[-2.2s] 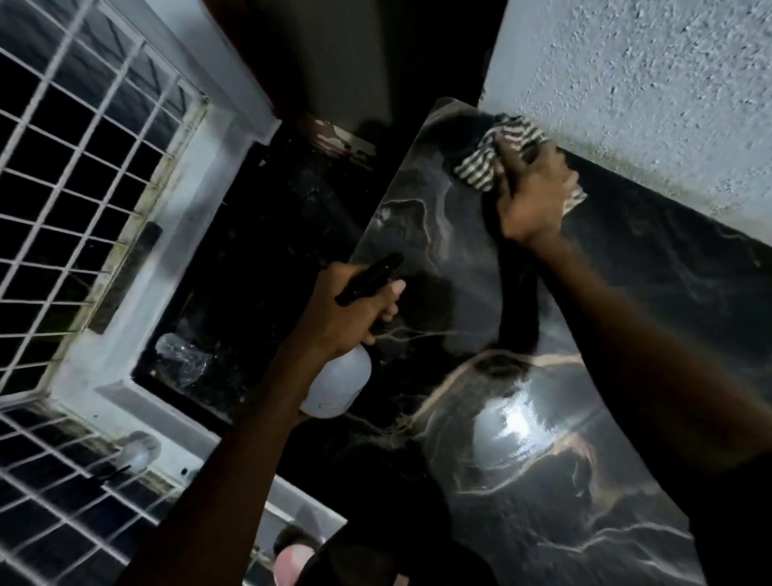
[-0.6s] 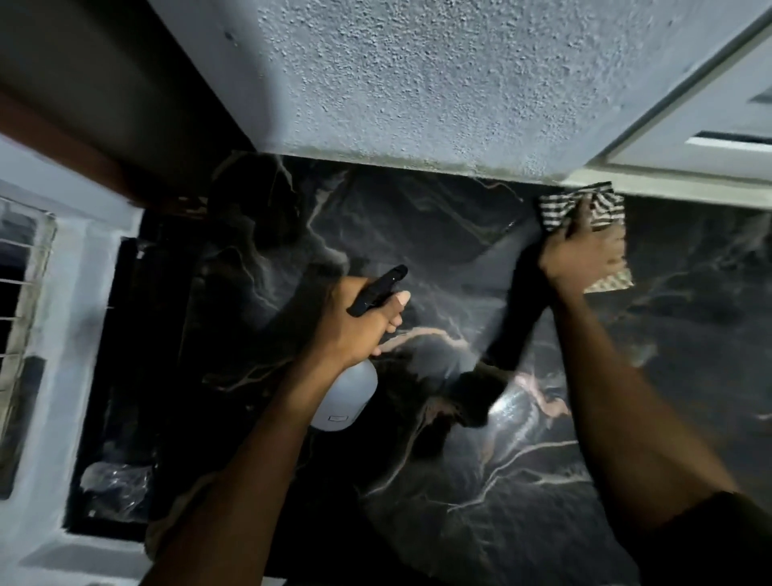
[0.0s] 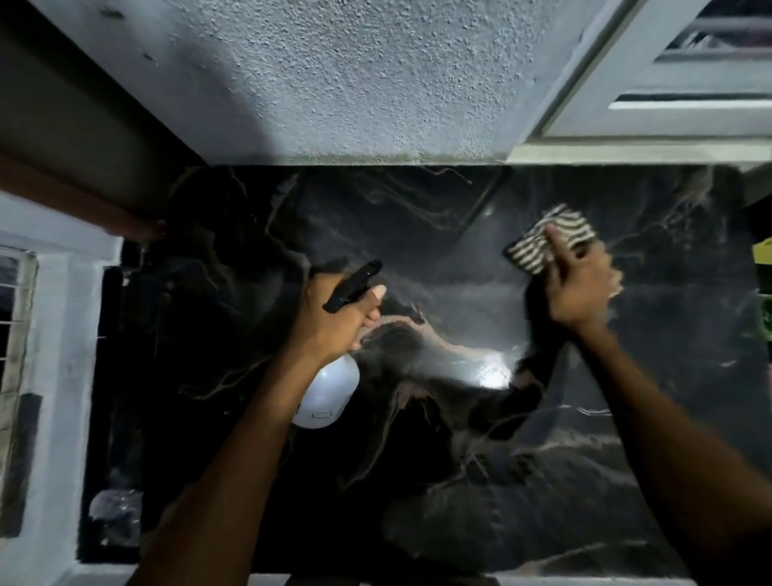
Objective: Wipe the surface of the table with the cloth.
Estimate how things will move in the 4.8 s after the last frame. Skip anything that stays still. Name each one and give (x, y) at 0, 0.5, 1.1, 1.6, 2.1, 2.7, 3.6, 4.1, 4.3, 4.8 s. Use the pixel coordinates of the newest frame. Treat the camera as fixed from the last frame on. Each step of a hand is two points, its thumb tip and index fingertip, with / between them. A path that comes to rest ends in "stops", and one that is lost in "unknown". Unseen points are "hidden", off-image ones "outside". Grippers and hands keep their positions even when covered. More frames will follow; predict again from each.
black and white checkered cloth: (557, 243) (435, 355) (385, 338) (514, 276) (509, 425) (393, 500) (218, 400) (467, 473) (466, 487) (655, 478)
white spray bottle with black nozzle: (329, 376) (354, 395) (331, 456) (307, 493) (317, 572) outside outside outside outside (428, 585)
left hand: (380, 286)/(375, 302) (411, 305)/(407, 322) (381, 357)/(381, 369) (348, 390)/(348, 404) (369, 465)/(365, 485) (283, 569)/(287, 578) (182, 539)/(190, 544) (279, 540)/(282, 555) (346, 547)/(345, 559) (487, 485)/(486, 506)
right hand: (552, 257)/(557, 226) (424, 387)/(408, 347) (355, 377)/(351, 349) (492, 285)/(504, 250) (502, 445)/(496, 405) (400, 534)/(372, 491) (217, 436)/(195, 396) (460, 500)/(457, 460) (441, 495)/(454, 456) (644, 489)/(653, 454)

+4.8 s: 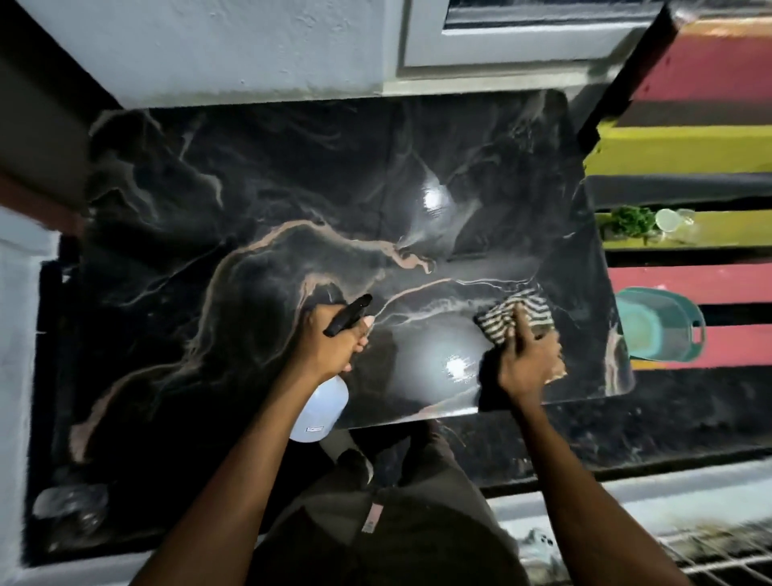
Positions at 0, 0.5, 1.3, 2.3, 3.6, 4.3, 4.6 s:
black and white checkered cloth: (519, 324) (466, 259) (553, 119) (472, 286) (472, 333) (454, 345) (479, 382)
white spray bottle with black nozzle: (322, 396) (377, 306) (412, 255) (414, 316) (367, 413) (374, 425) (398, 441)
left hand: (368, 318)/(366, 332) (415, 241)/(414, 255) (444, 190)/(436, 209) (449, 248)/(446, 259) (421, 336)/(419, 346) (428, 348)/(425, 358) (457, 366)/(456, 375)
right hand: (510, 332)/(517, 308) (463, 281)/(450, 253) (537, 125)/(549, 109) (456, 309)/(449, 276) (488, 323)/(486, 296) (451, 355)/(473, 333) (483, 386)/(494, 374)

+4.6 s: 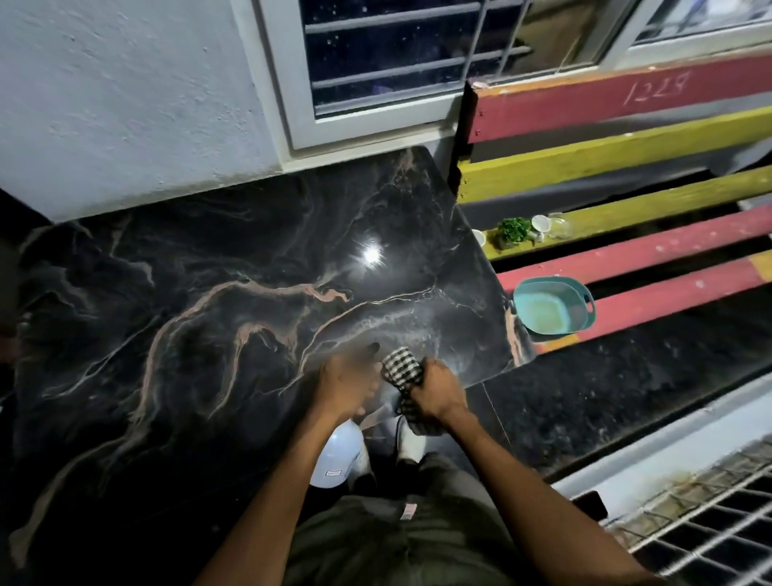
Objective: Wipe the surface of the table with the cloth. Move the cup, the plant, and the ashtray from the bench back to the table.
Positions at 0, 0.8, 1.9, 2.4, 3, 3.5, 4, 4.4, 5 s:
black and white checkered cloth: (408, 381) (619, 384) (579, 296) (554, 316) (554, 314) (546, 311) stops
white spray bottle with black nozzle: (338, 443) (583, 408) (567, 292) (547, 304) (538, 313) (532, 315) stops
left hand: (376, 366)/(377, 374) (641, 354)/(638, 367) (590, 283)/(574, 265) (568, 301)/(548, 278) (555, 313)/(536, 286) (550, 312)/(534, 289) (529, 324)/(518, 317) (532, 320)/(514, 310) (485, 264)/(473, 260)
right hand: (412, 384)/(421, 372) (627, 386)/(644, 382) (587, 290)/(599, 285) (567, 308)/(563, 307) (567, 327)/(566, 296) (596, 303)/(590, 295) (588, 295)/(581, 286) (580, 289)/(576, 283) (556, 242)/(554, 240)

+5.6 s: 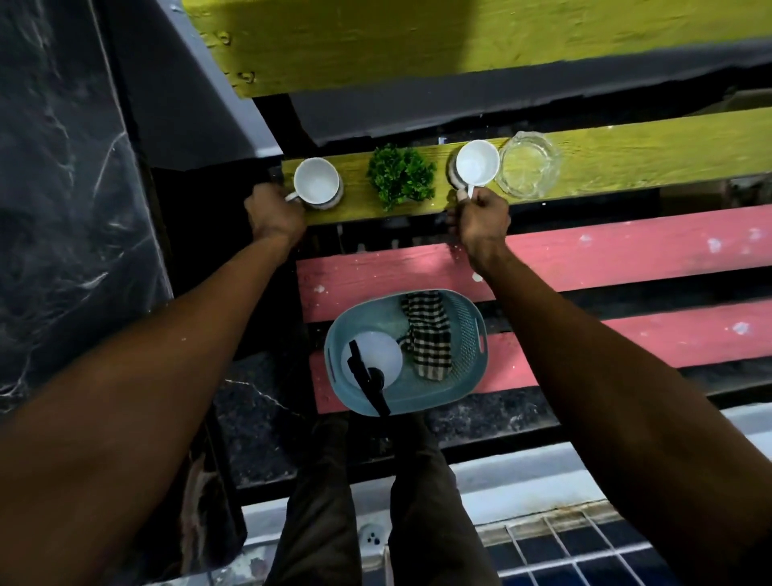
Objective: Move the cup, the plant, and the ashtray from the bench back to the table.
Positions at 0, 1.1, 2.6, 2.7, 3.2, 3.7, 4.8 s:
white cup: (317, 182) (102, 260) hidden outside outside outside outside
white cup: (475, 166) (324, 204) hidden outside outside outside outside
left hand: (292, 197)/(290, 196) (162, 329)/(167, 313) outside outside outside outside outside
right hand: (461, 200)/(459, 206) (352, 304)/(320, 336) outside outside outside outside outside

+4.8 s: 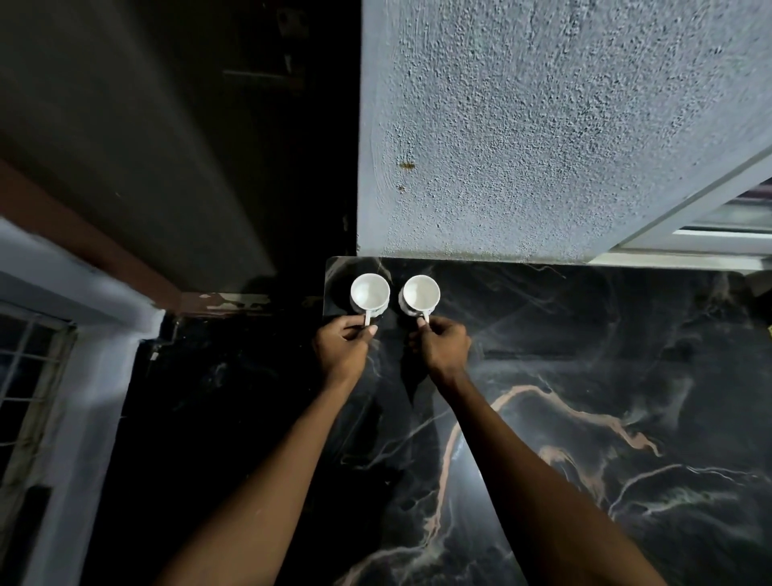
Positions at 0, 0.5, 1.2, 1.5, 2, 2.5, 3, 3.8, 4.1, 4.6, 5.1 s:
small green potted plant: hidden hidden (767, 383) (767, 383) (767, 383) (767, 383) (767, 383) (771, 384) outside outside outside
left hand: (371, 331)/(366, 322) (369, 377)/(370, 370) (642, 566)/(625, 537) outside outside outside outside outside outside outside outside
right hand: (421, 321)/(412, 331) (433, 354)/(427, 348) outside/(664, 559) outside outside outside outside outside outside outside outside

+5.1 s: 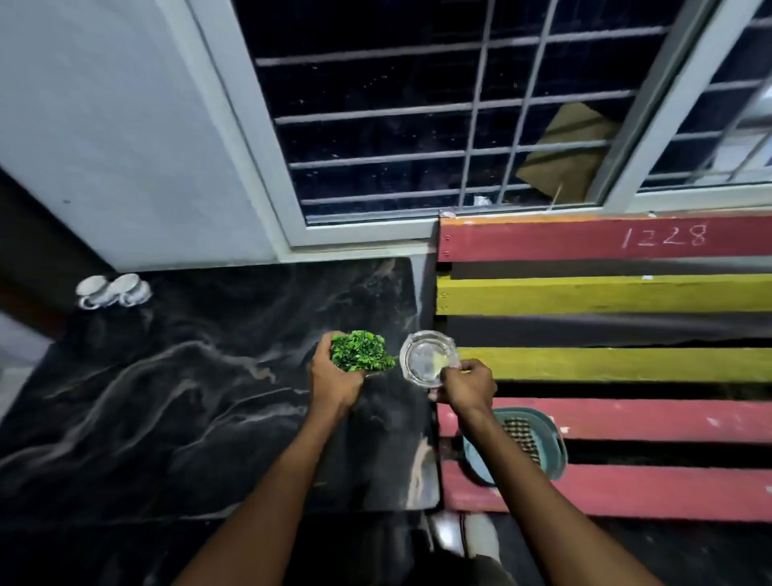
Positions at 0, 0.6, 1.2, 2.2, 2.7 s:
small green potted plant: (361, 352) (283, 357) (257, 315) (243, 286) (246, 287)
clear glass ashtray: (428, 359) (342, 361) (331, 314) (360, 286) (365, 283)
left hand: (364, 372)/(351, 344) (288, 375)/(271, 350) (266, 328)/(245, 306) (241, 298)/(232, 276) (245, 299)/(234, 275)
right hand: (446, 377)/(448, 373) (357, 372)/(357, 373) (342, 318)/(343, 319) (362, 293)/(367, 293) (368, 285)/(376, 289)

